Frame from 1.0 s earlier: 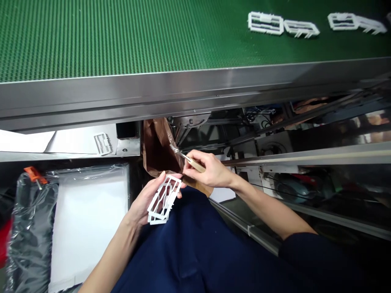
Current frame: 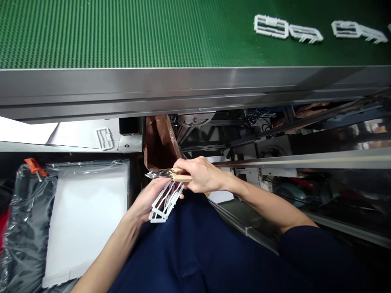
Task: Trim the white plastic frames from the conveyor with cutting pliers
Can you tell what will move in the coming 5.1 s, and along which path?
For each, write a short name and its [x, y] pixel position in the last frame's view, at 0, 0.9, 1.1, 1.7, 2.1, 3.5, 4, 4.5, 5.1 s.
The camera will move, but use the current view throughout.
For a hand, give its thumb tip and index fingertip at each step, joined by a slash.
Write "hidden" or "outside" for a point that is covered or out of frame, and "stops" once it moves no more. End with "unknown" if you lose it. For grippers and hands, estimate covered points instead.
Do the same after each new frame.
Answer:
cutting pliers with tan handles: [170, 175] [193, 152] [191, 160] [196, 161] [188, 164] [218, 121] outside [266, 34] [197, 139]
small stack of white plastic frames: [166, 201] [161, 189] [160, 187] [165, 178] [161, 179] hidden hidden [159, 170] [152, 188]
white plastic frame: [271, 27] [271, 27] [271, 27] [271, 27] [271, 27] [271, 27] [256, 17] [219, 98] [182, 170]
left hand: [175, 177]/[182, 185] [161, 165]/[173, 165] [159, 164]/[172, 163] [152, 158]/[167, 157] [146, 157]/[164, 156] unknown
right hand: [185, 182]/[178, 175] [192, 162]/[192, 158] [187, 168]/[190, 166] [183, 176]/[190, 173] [176, 181]/[183, 176] [218, 133]/[218, 132] [266, 11]/outside [237, 68]/[245, 62] [190, 153]/[192, 156]

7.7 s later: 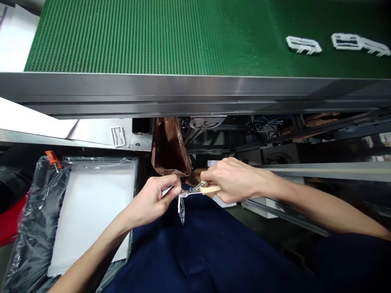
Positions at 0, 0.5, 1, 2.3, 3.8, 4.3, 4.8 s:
cutting pliers with tan handles: [201, 188] [196, 180] [201, 169] [203, 162] [127, 164] [102, 146] [84, 133]
small stack of white plastic frames: [167, 191] [167, 180] [168, 194] [168, 187] [67, 149] [17, 77] [18, 82]
white plastic frame: [181, 208] [182, 203] [181, 187] [171, 184] hidden hidden hidden
left hand: [182, 188]/[175, 198] [185, 178]/[184, 175] [172, 167]/[184, 166] [168, 163]/[181, 165] [56, 143]/[64, 145] [1, 67]/[1, 70] [75, 203]/[78, 202]
right hand: [219, 186]/[216, 187] [184, 198]/[189, 190] [187, 179]/[192, 178] [202, 169]/[204, 169] [129, 172]/[135, 168] [128, 136]/[131, 135] [92, 138]/[80, 129]

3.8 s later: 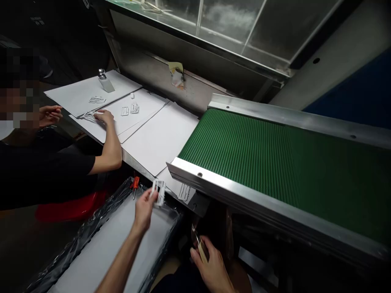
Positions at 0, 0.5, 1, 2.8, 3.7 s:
cutting pliers with tan handles: [199, 243] [180, 202] [170, 179] [151, 186] [151, 186]
small stack of white plastic frames: [158, 191] [157, 131] stops
white paper cover sheet: [110, 256] [110, 256] [110, 256] outside outside
left hand: [161, 190]/[159, 188] [156, 127]/[154, 127] [125, 232]/[127, 230] unknown
right hand: [194, 249]/[195, 242] [199, 200]/[199, 197] [171, 183]/[167, 173] [143, 272]/[141, 274] [133, 282]/[133, 284]

